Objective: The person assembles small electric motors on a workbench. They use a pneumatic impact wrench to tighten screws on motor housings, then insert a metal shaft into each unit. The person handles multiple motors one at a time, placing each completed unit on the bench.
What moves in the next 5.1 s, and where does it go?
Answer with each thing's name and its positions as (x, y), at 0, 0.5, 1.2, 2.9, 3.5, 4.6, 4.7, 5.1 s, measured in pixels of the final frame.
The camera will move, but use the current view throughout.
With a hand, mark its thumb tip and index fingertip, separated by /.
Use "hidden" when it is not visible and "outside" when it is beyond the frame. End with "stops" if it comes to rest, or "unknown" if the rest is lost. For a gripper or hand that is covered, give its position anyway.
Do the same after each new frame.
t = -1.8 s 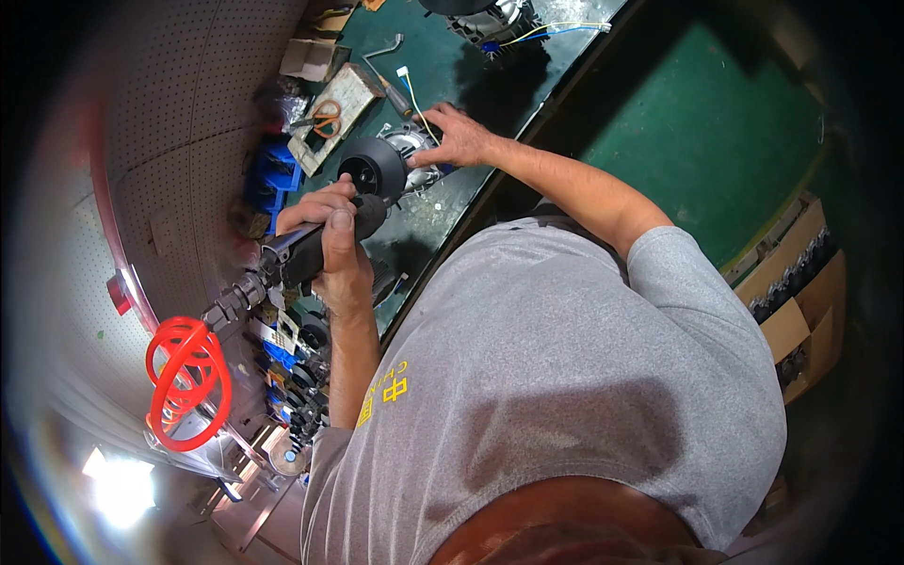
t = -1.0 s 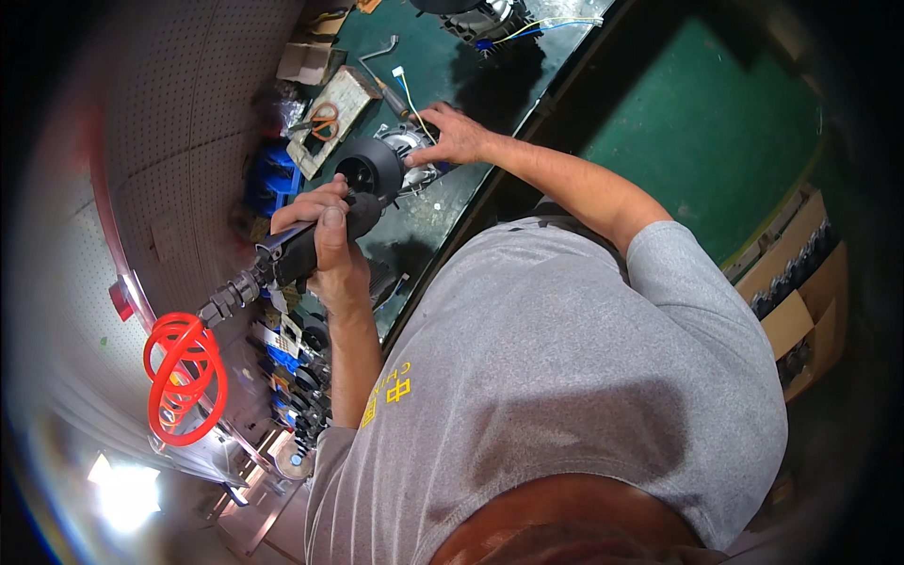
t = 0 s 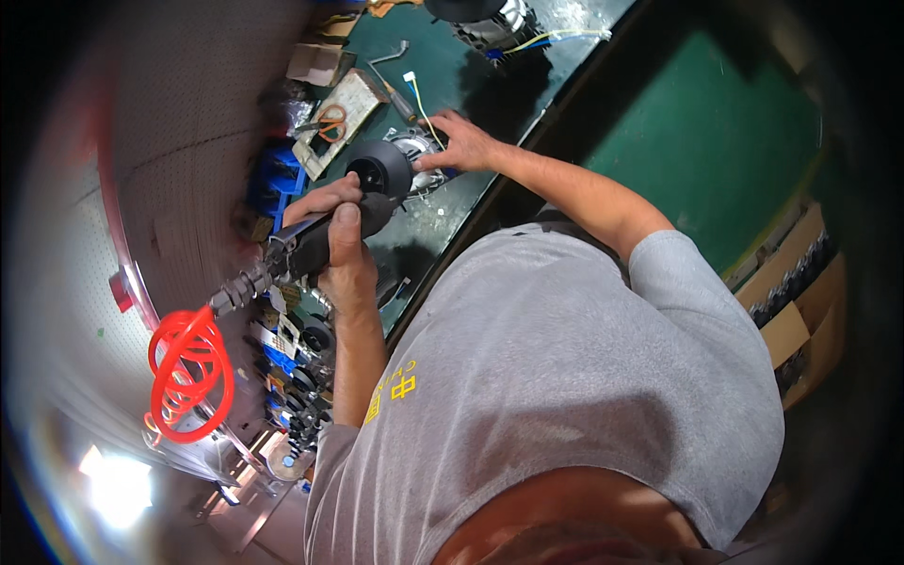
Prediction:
black pneumatic driver with red coiled hose: (325, 237) (299, 230) (301, 211) (340, 220) (334, 223) (328, 213) (325, 215) (311, 227)
metal motor with black fan and wires: (400, 164) (388, 168) (392, 165) hidden (387, 216) (420, 163) (421, 162) (416, 157)
left hand: (353, 212)/(333, 198) (302, 204)/(291, 186) (301, 183)/(292, 172) (336, 245)/(369, 237) (368, 193)/(351, 180) (358, 184)/(344, 177) (356, 185)/(342, 178) (336, 189)/(326, 185)
right hand: (422, 168)/(426, 120) (411, 164)/(414, 124) (409, 158)/(414, 121) (396, 206)/(371, 180) (445, 121)/(444, 96) (431, 163)/(419, 126) (431, 161)/(416, 123) (442, 148)/(428, 114)

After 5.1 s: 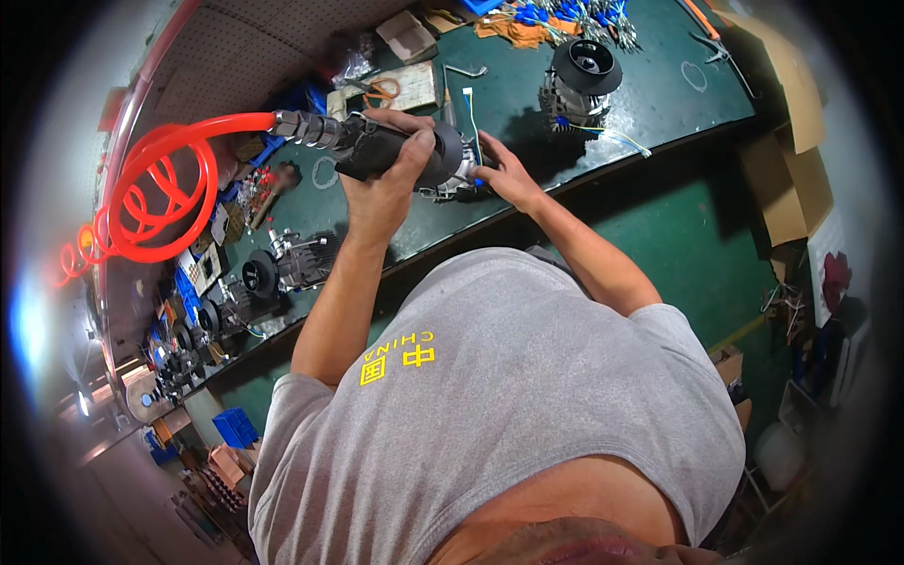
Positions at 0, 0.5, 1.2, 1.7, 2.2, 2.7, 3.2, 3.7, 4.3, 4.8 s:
black pneumatic driver with red coiled hose: (379, 151) (362, 157) (198, 318) (175, 411) (180, 439) (178, 465) (162, 462) (142, 440) (140, 424) (135, 398)
left hand: (427, 134)/(418, 126) (397, 137)/(389, 120) (199, 298)/(193, 285) (170, 406)/(161, 395) (175, 439)/(169, 433) (176, 466)/(171, 462) (159, 463)/(156, 459) (139, 446)/(137, 442) (137, 428)/(134, 424) (130, 400)/(129, 397)
right hand: (472, 167)/(475, 134) (473, 191)/(476, 178) (393, 237)/(385, 225) (280, 305)/(275, 296) (243, 337)/(243, 335) (209, 389)/(209, 385) (193, 401)/(196, 403) (165, 386)/(165, 387) (154, 388)/(155, 385) (152, 368)/(150, 359)

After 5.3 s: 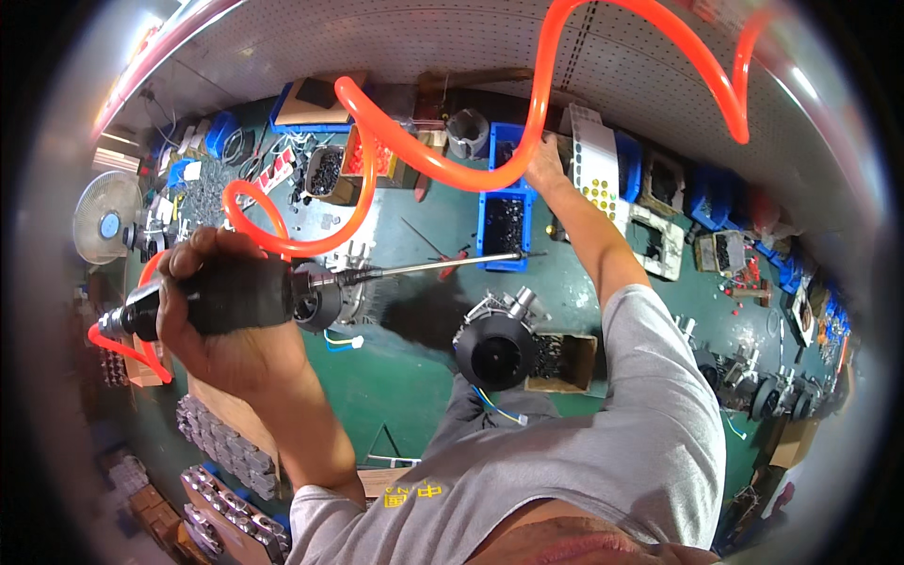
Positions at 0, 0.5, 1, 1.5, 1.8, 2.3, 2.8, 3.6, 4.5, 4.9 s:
black pneumatic driver with red coiled hose: (219, 298) (234, 271) (233, 270) (241, 255) (242, 254) (242, 259) (250, 247) (258, 263) (250, 264) (304, 277)
small black screw: hidden hidden hidden hidden hidden hidden hidden hidden (512, 150) (624, 285)
left hand: (166, 297)/(168, 273) (184, 274)/(190, 250) (182, 276)/(186, 249) (191, 257)/(198, 235) (192, 259)/(200, 234) (196, 258)/(198, 234) (206, 239)/(214, 223) (215, 253)/(217, 234) (207, 252)/(216, 227) (225, 240)/(255, 213)
right hand: (526, 158)/(522, 161) (523, 160)/(519, 162) (523, 154)/(515, 155) (527, 157)/(524, 156) (526, 160)/(522, 158) (524, 172)/(522, 177) (517, 171)/(513, 176) (515, 170)/(510, 173) (516, 152)/(512, 148) (632, 293)/(627, 283)

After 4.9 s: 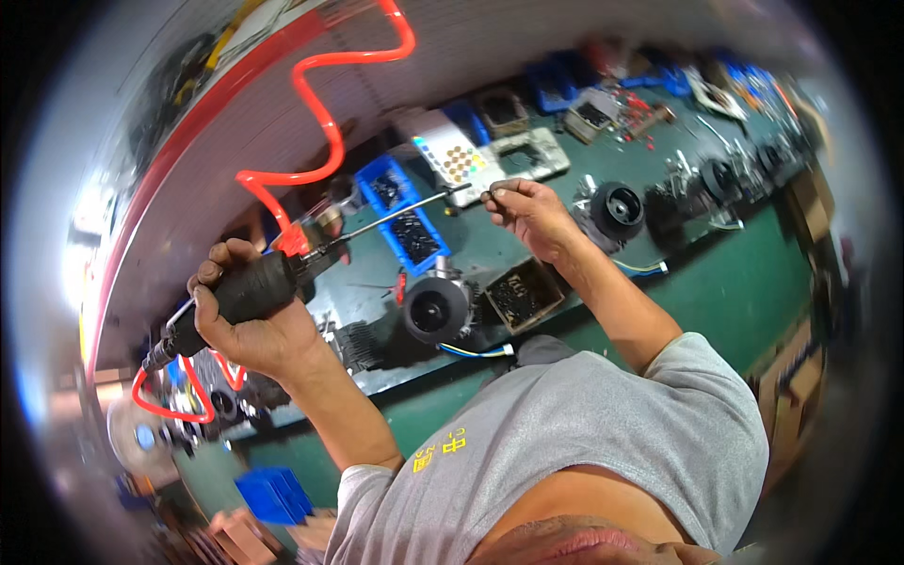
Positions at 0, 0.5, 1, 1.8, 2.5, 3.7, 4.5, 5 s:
black pneumatic driver with red coiled hose: (240, 298) (472, 250) (781, 237) (840, 173) (841, 154) (831, 130) (826, 127) (816, 126)
small black screw: (489, 194) (672, 329) (755, 321) (807, 252) (820, 205) (817, 168) (812, 154) (818, 153)
left hand: (196, 294)/(205, 278) (433, 195)/(451, 185) (795, 202)/(795, 198) (844, 162)/(840, 151) (843, 145)/(840, 140) (832, 124)/(828, 117) (825, 118)/(822, 115) (815, 114)/(813, 114)
right hand: (498, 193)/(492, 191) (677, 333)/(677, 325) (754, 329)/(758, 314) (812, 252)/(807, 248) (823, 208)/(819, 205) (820, 169)/(815, 164) (815, 155)/(810, 154) (820, 153)/(816, 154)

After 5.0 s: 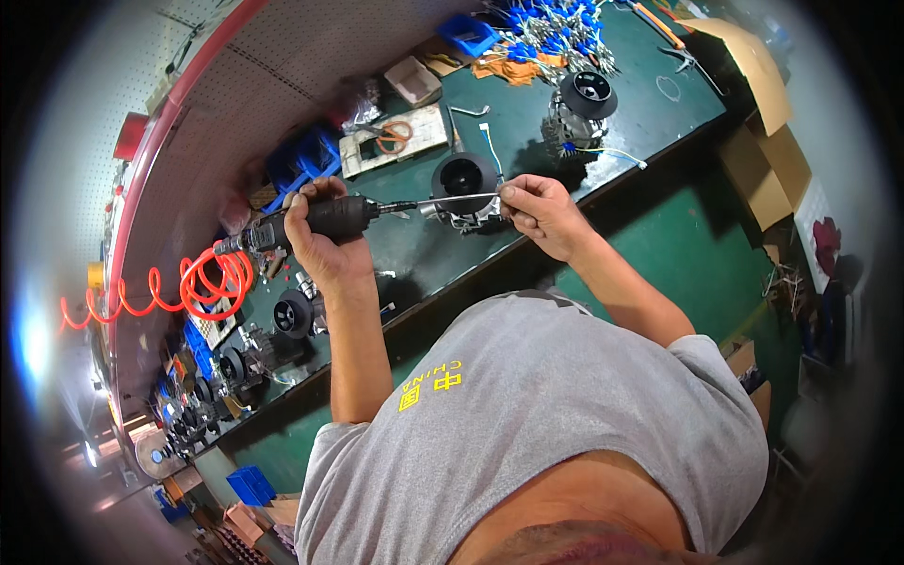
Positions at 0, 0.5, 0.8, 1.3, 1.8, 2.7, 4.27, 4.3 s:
black pneumatic driver with red coiled hose: (314, 223) (313, 233) (320, 234) (324, 235) (336, 220) (431, 183) (461, 171) (458, 174)
left hand: (297, 199)/(301, 199) (293, 212)/(298, 212) (303, 212)/(307, 213) (307, 213)/(307, 215) (327, 193)/(319, 189) (471, 165)/(465, 159) (503, 182)/(480, 159) (498, 187)/(474, 163)
right hand: (509, 190)/(502, 194) (553, 153)/(504, 176) (556, 149)/(507, 168) (525, 197)/(505, 168) (523, 195)/(516, 178) (511, 211)/(499, 193) (475, 213)/(468, 168) (474, 215)/(465, 169)

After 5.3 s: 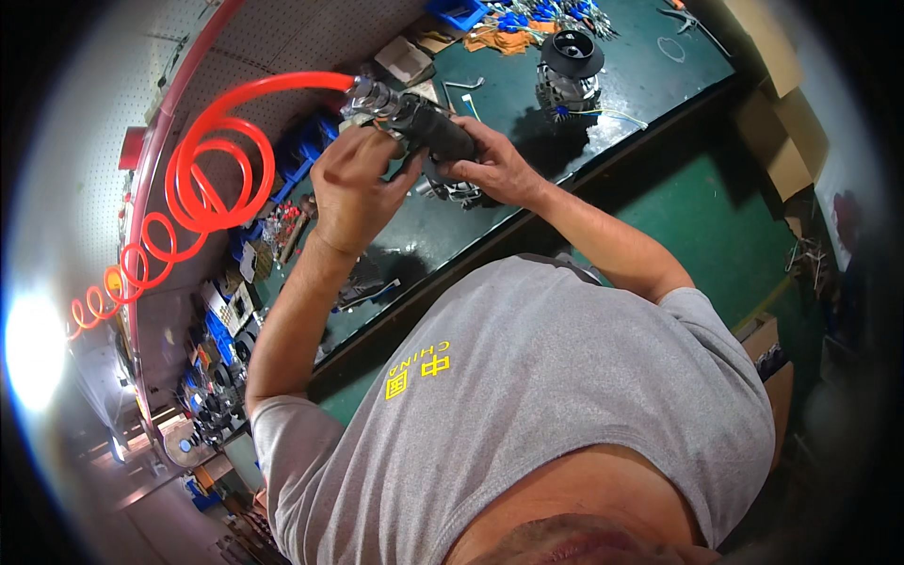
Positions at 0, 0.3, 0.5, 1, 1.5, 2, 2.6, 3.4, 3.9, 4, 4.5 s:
black pneumatic driver with red coiled hose: (424, 126) (412, 138) (417, 141) (424, 143) (441, 141) (443, 141) (432, 149) (378, 96) stops
metal motor with black fan and wires: (455, 184) (455, 184) (455, 184) (462, 163) (465, 164) (466, 164) (466, 163) (458, 161) stops
left hand: (411, 156)/(401, 136) (455, 132)/(434, 107) (451, 130)/(436, 110) (457, 129)/(441, 104) (471, 131)/(455, 116) (473, 131)/(457, 115) (461, 137)/(444, 120) (396, 80)/(391, 70) (406, 80)/(403, 71) stops
right hand: (447, 170)/(437, 136) (459, 159)/(451, 128) (503, 147)/(509, 126) (470, 169)/(470, 151) stops

